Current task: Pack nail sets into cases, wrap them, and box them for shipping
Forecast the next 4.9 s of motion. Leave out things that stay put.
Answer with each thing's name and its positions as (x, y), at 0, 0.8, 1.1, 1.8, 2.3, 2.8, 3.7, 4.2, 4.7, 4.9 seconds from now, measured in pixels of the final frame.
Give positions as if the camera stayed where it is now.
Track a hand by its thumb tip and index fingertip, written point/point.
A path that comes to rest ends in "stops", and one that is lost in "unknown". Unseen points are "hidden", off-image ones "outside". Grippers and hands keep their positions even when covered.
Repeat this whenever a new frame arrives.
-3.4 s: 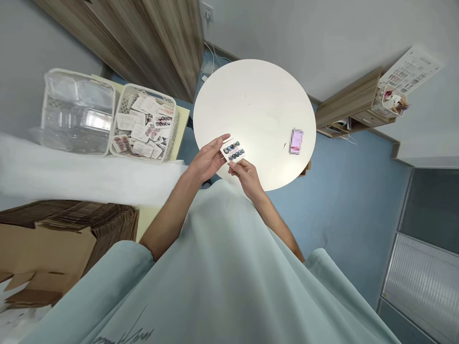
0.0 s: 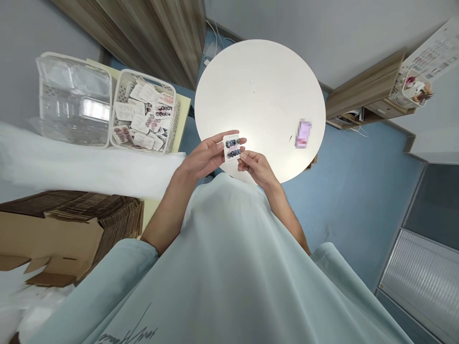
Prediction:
white card of dark press-on nails: (232, 148) (230, 145) (234, 145) (237, 148) (233, 155) (218, 152) (218, 147) stops
left hand: (228, 142)/(237, 134) (229, 143)/(227, 136) (225, 145)/(222, 140) (233, 152)/(227, 149) (230, 157)/(230, 153) (207, 146)/(207, 141) (168, 142)/(167, 130) (96, 121)/(81, 112) (102, 118)/(87, 104) (96, 111)/(75, 97)
right hand: (240, 152)/(239, 163) (232, 155)/(236, 162) (242, 152)/(244, 158) (244, 158)/(245, 157) (223, 166)/(226, 141) (216, 159)/(214, 142) (199, 150)/(200, 127) (157, 146)/(151, 118) (170, 152)/(164, 126) (175, 152)/(166, 127)

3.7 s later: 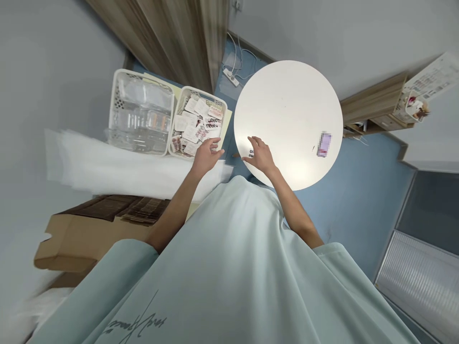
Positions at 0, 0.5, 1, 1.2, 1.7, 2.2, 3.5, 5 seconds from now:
clear hinged plastic case: hidden hidden (151, 119) (154, 118) (243, 148) (277, 159) (298, 168) (237, 168)
left hand: (225, 151)/(223, 140) (166, 131)/(154, 123) (162, 127)/(151, 115) (163, 122)/(148, 109) (241, 144)/(235, 132) (285, 168)/(274, 145) (306, 176)/(295, 159) (235, 170)/(227, 161)
right hand: (243, 158)/(246, 137) (215, 154)/(213, 129) (225, 160)/(222, 137) (229, 160)/(225, 138) (243, 163)/(242, 138) (272, 171)/(276, 145) (306, 175)/(293, 162) (253, 155)/(255, 149)

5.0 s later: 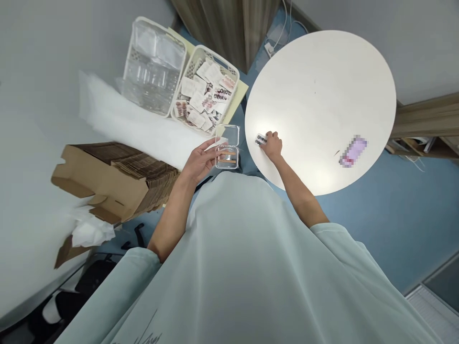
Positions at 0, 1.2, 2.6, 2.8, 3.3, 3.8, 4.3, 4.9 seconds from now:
white card of dark press-on nails: (261, 140) (291, 169) (296, 182) (292, 182) (294, 177) (297, 170) (296, 167) (280, 157)
clear hinged plastic case: (227, 149) (289, 163) (304, 177) (300, 175) (298, 178) (300, 171) (298, 168) (282, 156)
left hand: (222, 151)/(220, 139) (279, 158)/(280, 150) (292, 170)/(293, 162) (287, 169)/(289, 161) (286, 154)/(287, 155) (292, 158)/(292, 149) (283, 162)/(283, 147) (268, 159)/(266, 143)
right hand: (261, 143)/(265, 138) (299, 164)/(295, 164) (321, 153)/(310, 157) (316, 150)/(304, 155) (311, 174)/(304, 168) (294, 182)/(299, 175) (293, 176)/(293, 175) (277, 165)/(281, 166)

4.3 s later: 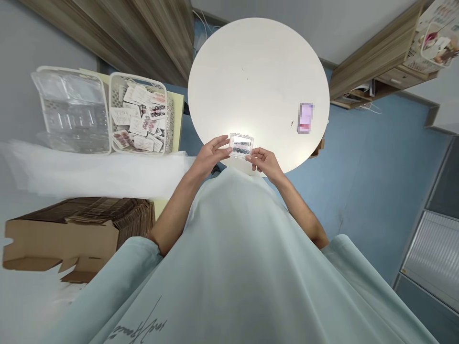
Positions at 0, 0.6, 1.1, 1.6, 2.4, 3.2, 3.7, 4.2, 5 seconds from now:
white card of dark press-on nails: (242, 147) (225, 145) (215, 141) (217, 146) (207, 147) (196, 152) (196, 152) hidden hidden
clear hinged plastic case: (241, 146) (225, 143) (215, 141) (217, 146) (207, 147) (196, 152) (196, 152) hidden hidden
white foam wrapping sheet: hidden hidden hidden hidden (80, 172) (49, 179) (51, 180) (64, 182) (252, 136)
left hand: (232, 148)/(231, 136) (220, 152)/(215, 138) (212, 148)/(208, 140) (214, 152)/(213, 147) (187, 167)/(187, 160) (150, 171)/(141, 169) (144, 178)/(151, 175) (170, 171)/(170, 169) (241, 123)/(238, 126)
right hand: (243, 157)/(249, 157) (228, 153)/(237, 154) (217, 149)/(225, 150) (224, 152)/(224, 154) (215, 151)/(214, 150) (162, 169)/(162, 168) (157, 173)/(163, 167) (148, 155)/(165, 155) (286, 124)/(269, 124)

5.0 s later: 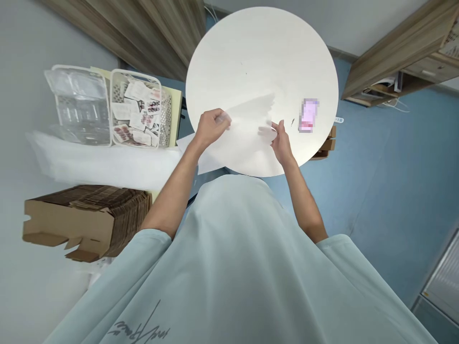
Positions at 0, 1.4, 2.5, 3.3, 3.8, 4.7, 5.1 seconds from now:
white card of dark press-on nails: hidden (216, 146) (243, 147) stops
clear hinged plastic case: hidden (216, 145) (243, 147) stops
white foam wrapping sheet: (239, 134) (253, 127) (254, 122) (249, 123) (245, 120) stops
left hand: (230, 120)/(227, 124) (226, 147)/(218, 141) (251, 149)/(243, 143) (243, 154)/(243, 139) (238, 143)/(240, 147) (237, 146)/(237, 147) (238, 145)/(235, 141)
right hand: (275, 122)/(262, 121) (272, 131)/(271, 130) (266, 152)/(266, 154) (251, 150)/(251, 152) (239, 152)/(240, 154) (250, 149)/(251, 150) (249, 149)/(251, 150)

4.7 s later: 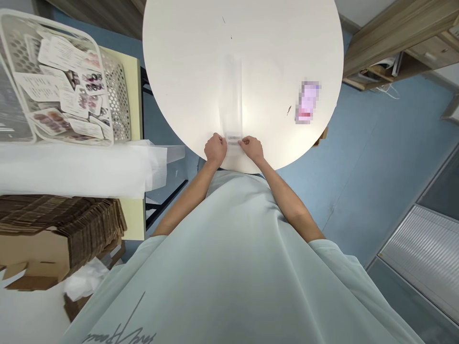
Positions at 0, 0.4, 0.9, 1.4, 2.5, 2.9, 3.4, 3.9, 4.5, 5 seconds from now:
clear hinged plastic case: (232, 140) (232, 140) (235, 142) (238, 143) (229, 131) hidden hidden hidden hidden hidden
white foam wrapping sheet: (232, 107) (232, 108) (232, 110) (232, 107) (222, 101) (220, 102) (227, 122) (224, 115) (226, 117) (227, 135)
left hand: (223, 138)/(223, 139) (225, 136)/(221, 131) (241, 158)/(240, 140) (231, 152)/(240, 140) (221, 132)/(219, 131) (224, 129)/(227, 121) (231, 155)/(228, 137) (222, 136)/(220, 142) (229, 131)/(231, 122) (227, 158)/(231, 144)
right hand: (239, 141)/(240, 142) (238, 142)/(240, 143) (238, 141)/(239, 144) (245, 140)/(241, 135) (235, 128)/(238, 127) (232, 129)/(225, 122) (234, 151)/(231, 140) (238, 130)/(236, 132) (231, 133)/(226, 122) (236, 156)/(230, 144)

